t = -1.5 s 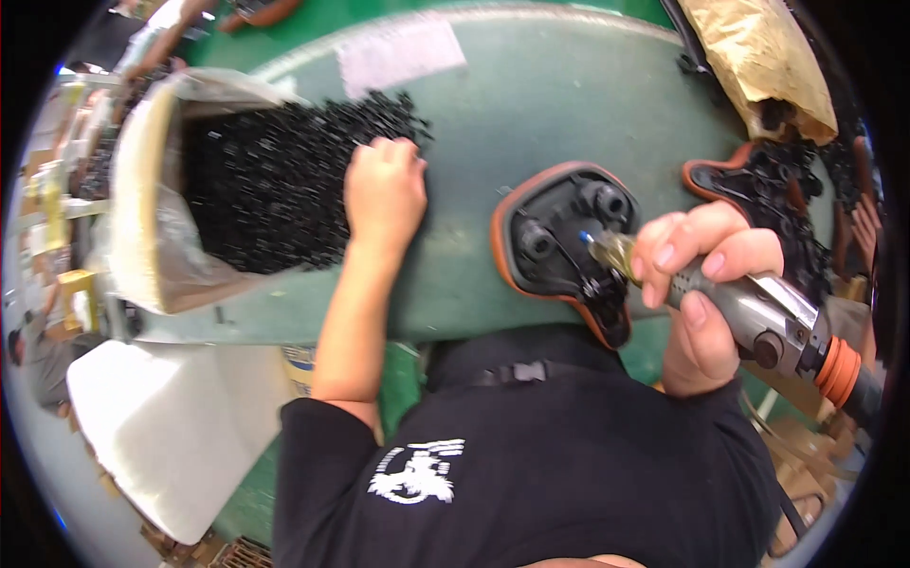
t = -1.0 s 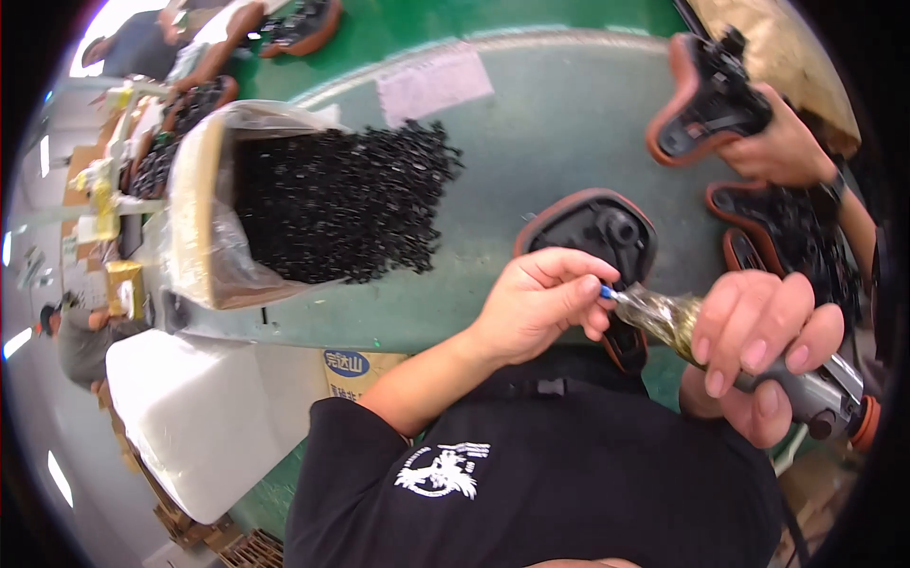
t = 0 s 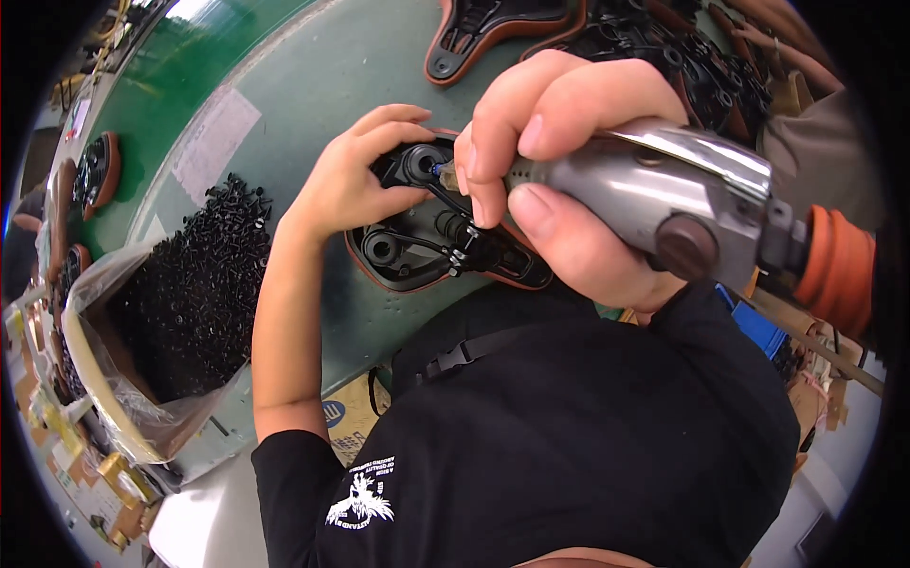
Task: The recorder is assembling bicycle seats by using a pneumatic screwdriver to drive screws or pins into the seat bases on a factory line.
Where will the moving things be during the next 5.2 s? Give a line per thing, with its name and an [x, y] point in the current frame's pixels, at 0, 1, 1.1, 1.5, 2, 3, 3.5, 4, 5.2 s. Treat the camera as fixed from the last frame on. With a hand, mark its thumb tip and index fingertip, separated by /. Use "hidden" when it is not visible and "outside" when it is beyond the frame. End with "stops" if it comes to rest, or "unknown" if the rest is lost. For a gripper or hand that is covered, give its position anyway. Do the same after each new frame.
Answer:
pneumatic screwdriver: [640, 192] [610, 39] [566, 24] [480, 48] [612, 161] [605, 136] [542, 128] [460, 60] [460, 60]
brown and black bicycle seat: [434, 220] [232, 136] [150, 126] [120, 113] stops
brown and black bicycle seat: [486, 26] [486, 26] [486, 26] [406, 18] [391, 209] [419, 203] [409, 202] stops
left hand: [417, 194]/[425, 136] [192, 143]/[184, 143] [144, 181]/[136, 190] [274, 242]/[269, 240] [284, 275]/[269, 256] [382, 229]/[329, 206] [354, 209]/[318, 191] [351, 212]/[309, 182] [348, 164]/[337, 144]
right hand: [524, 194]/[538, 128] [554, 27]/[564, 10] [522, 19]/[528, 12] [446, 73]/[443, 65] [567, 209]/[556, 167] [568, 71]/[559, 56] [498, 133]/[502, 103] [417, 187]/[405, 102] [399, 132]/[402, 113]

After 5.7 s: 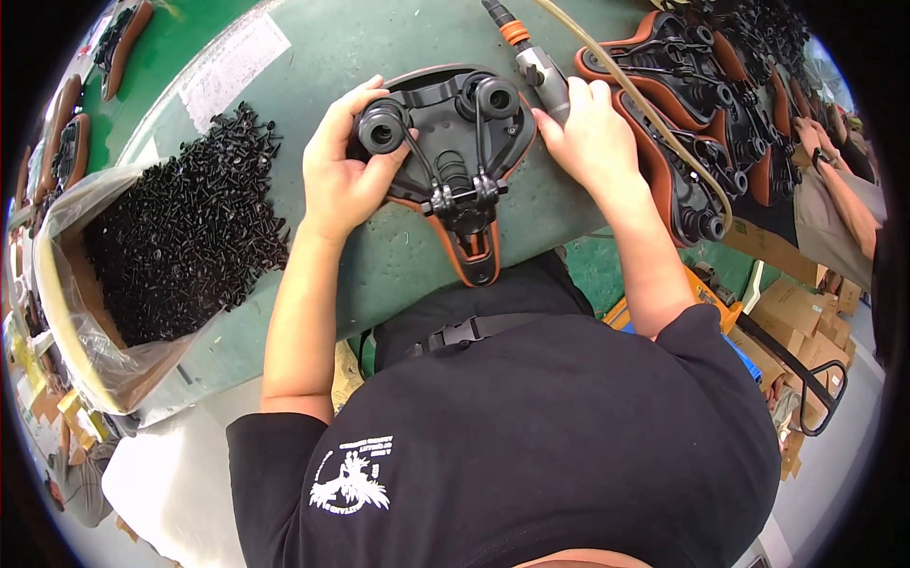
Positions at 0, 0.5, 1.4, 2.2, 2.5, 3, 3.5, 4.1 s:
pneumatic screwdriver: [546, 82] [769, 170] [453, 209] [349, 159] [550, 275] [687, 246] [763, 229] [780, 163]
brown and black bicycle seat: [448, 156] [444, 172] [442, 179] [442, 183] [434, 194] [453, 146] [453, 146] [465, 170]
left hand: [408, 138]/[382, 96] [402, 158]/[368, 128] [414, 156]/[374, 124] [418, 156]/[375, 124] [419, 211]/[387, 179] [260, 162]/[250, 161] [473, 213]/[486, 195] [439, 146]/[469, 103]
right hand: [536, 120]/[575, 97] [797, 210]/[753, 21] [364, 216]/[302, 108] [318, 162]/[282, 99] [566, 411]/[427, 137] unknown

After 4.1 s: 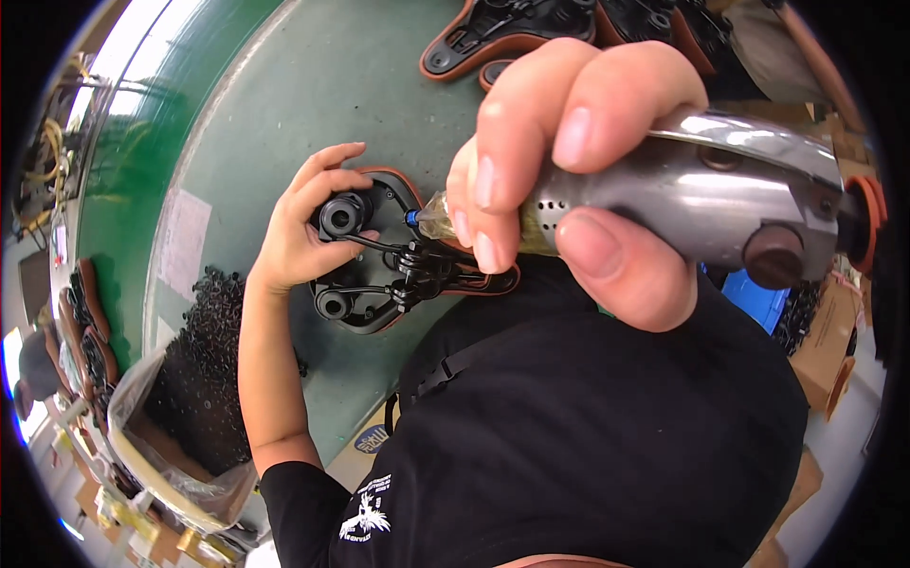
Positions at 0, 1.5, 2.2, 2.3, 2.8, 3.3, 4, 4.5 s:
pneumatic screwdriver: [654, 196] [294, 284] [440, 20] [413, 34] [524, 193] [353, 528] [330, 525] [264, 382]
brown and black bicycle seat: [391, 256] [378, 316] [88, 322] stops
brown and black bicycle seat: hidden [350, 9] [350, 9] [335, 32] [306, 276] [306, 276] [350, 227] [351, 240]
left hand: [362, 238]/[362, 187] [397, 235]/[372, 199] [235, 296]/[228, 296] [260, 310]/[251, 310] [250, 324]/[251, 320] [357, 356]/[348, 335] [347, 240]/[273, 182] [330, 225]/[308, 207]
right hand: [578, 264]/[595, 163] [283, 295]/[227, 273] [390, 43]/[393, 35] [373, 59]/[374, 52] [504, 255]/[481, 214] [377, 518]/[307, 515] [316, 435]/[211, 496] [251, 356]/[172, 367]

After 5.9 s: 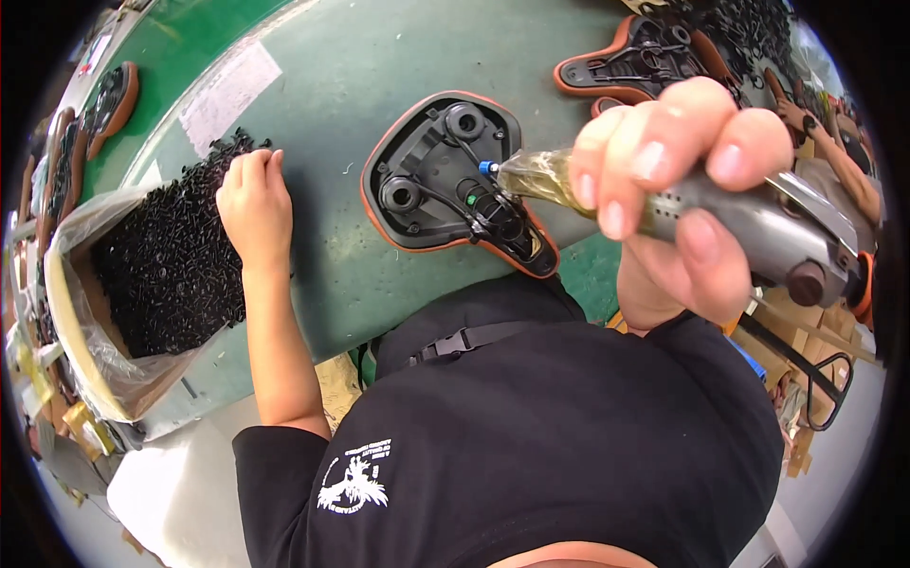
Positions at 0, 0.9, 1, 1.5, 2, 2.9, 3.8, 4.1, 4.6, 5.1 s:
pneumatic screwdriver: [711, 220] [773, 255] [773, 251] [626, 145] [548, 107] [526, 63] [700, 254] [700, 212] [528, 141] [390, 143]
brown and black bicycle seat: [452, 182] [452, 182] [452, 182] [457, 196] [443, 196] [96, 62] stops
brown and black bicycle seat: hidden [549, 16] [549, 16] [549, 16] [549, 16] [464, 22] [447, 129] [447, 129] [438, 158] [447, 162]
left hand: [277, 155]/[270, 161] [461, 219]/[496, 204] [452, 218]/[496, 186] [454, 159]/[468, 116] [463, 158]/[468, 119] [257, 183]/[253, 182] [395, 219]/[419, 189] [401, 217]/[435, 205] [405, 147]/[380, 103] [408, 145]/[379, 108]
right hand: [684, 241]/[731, 157] [715, 279]/[793, 216] [710, 261]/[790, 200] [514, 140]/[523, 80] [460, 120]/[452, 75] [489, 75]/[489, 62] [660, 314]/[721, 204] [641, 311]/[691, 154] [475, 171]/[459, 64] [367, 139]/[373, 68]

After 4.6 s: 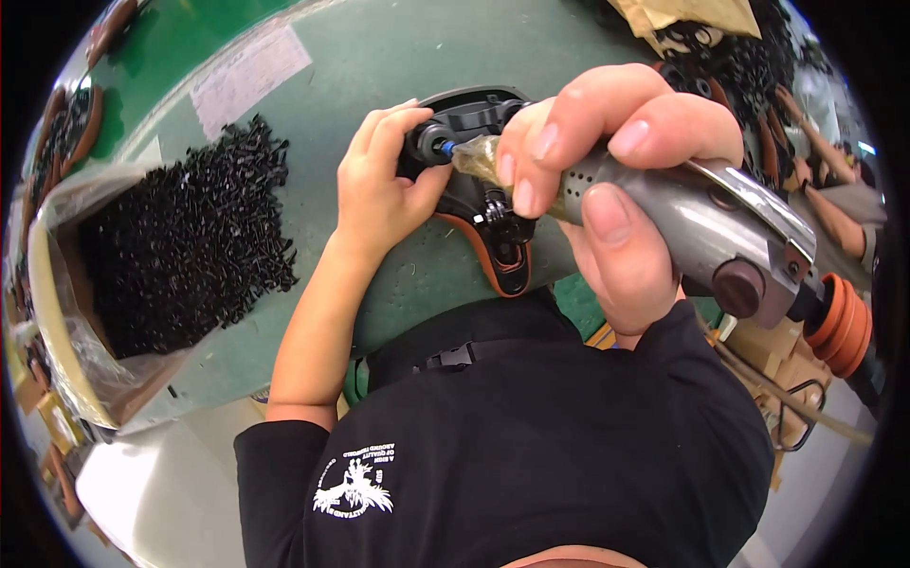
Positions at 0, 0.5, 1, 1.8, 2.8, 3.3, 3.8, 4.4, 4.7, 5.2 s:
pneumatic screwdriver: [668, 220] [504, 172] [492, 203] [736, 285] [790, 324] [754, 289] [639, 204] [713, 246] [680, 248] [657, 233]
brown and black bicycle seat: [476, 177] [480, 182] [480, 186] [465, 194] [465, 194] [487, 212] [477, 217] [521, 201] [231, 14] hidden
brown and black bicycle seat: hidden hidden hidden [703, 189] [703, 189] [703, 189] [703, 189] [703, 189] [703, 189] [716, 223]
small black screw: hidden hidden hidden [333, 172] [504, 257] hidden hidden hidden hidden hidden
left hand: [439, 161]/[424, 113] [443, 160]/[424, 118] [440, 182]/[411, 149] [309, 170]/[316, 162] [508, 257]/[521, 244] [466, 174]/[486, 108] [475, 176]/[467, 144] [455, 160]/[463, 121] [173, 63]/[166, 61] [268, 190]/[262, 185]
right hand: [598, 224]/[644, 144] [470, 160]/[500, 90] [475, 209]/[427, 117] [734, 322]/[787, 277] [726, 256]/[797, 214] [684, 265]/[752, 248] [544, 171]/[568, 132] [651, 205]/[687, 168] [649, 228]/[660, 221] [629, 219]/[640, 213]

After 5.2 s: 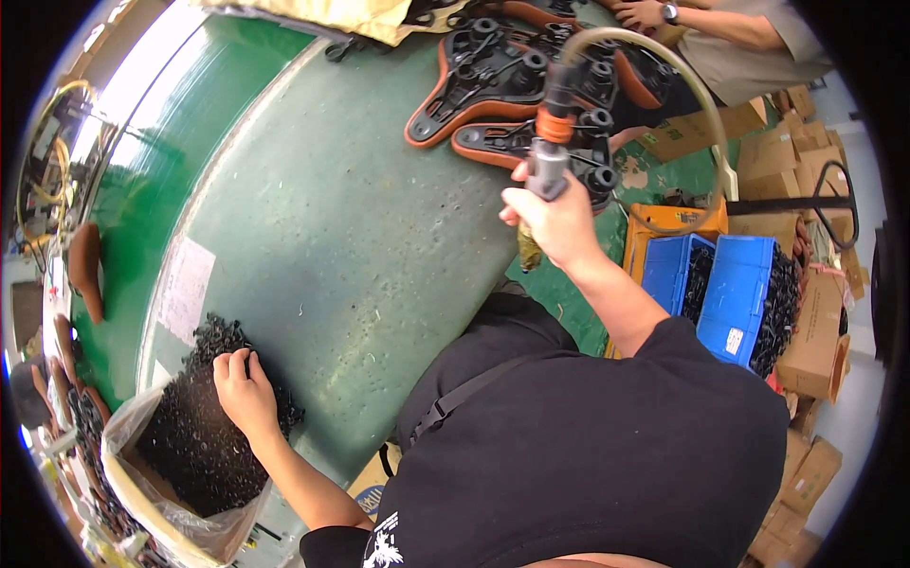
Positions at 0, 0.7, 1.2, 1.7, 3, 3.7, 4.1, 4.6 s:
pneumatic screwdriver: [543, 182] [467, 238] [440, 390] [345, 425] [297, 406] [397, 335] [448, 355] [447, 331]
brown and black bicycle seat: [529, 146] [365, 317] [331, 324] [346, 323] [363, 327] [357, 311] stops
left hand: [250, 357]/[244, 356] [278, 379]/[275, 367] [376, 384]/[368, 362] [344, 343]/[284, 328] [341, 332]/[300, 333] [260, 338]/[256, 338] [380, 365]/[368, 339] [336, 310]/[292, 255]
right hand: [507, 194]/[516, 178] [483, 286]/[461, 270] [450, 428]/[415, 392] [379, 431]/[316, 434] [296, 389]/[264, 400] [435, 333]/[348, 319] [487, 414]/[448, 367] [423, 350]/[383, 335]

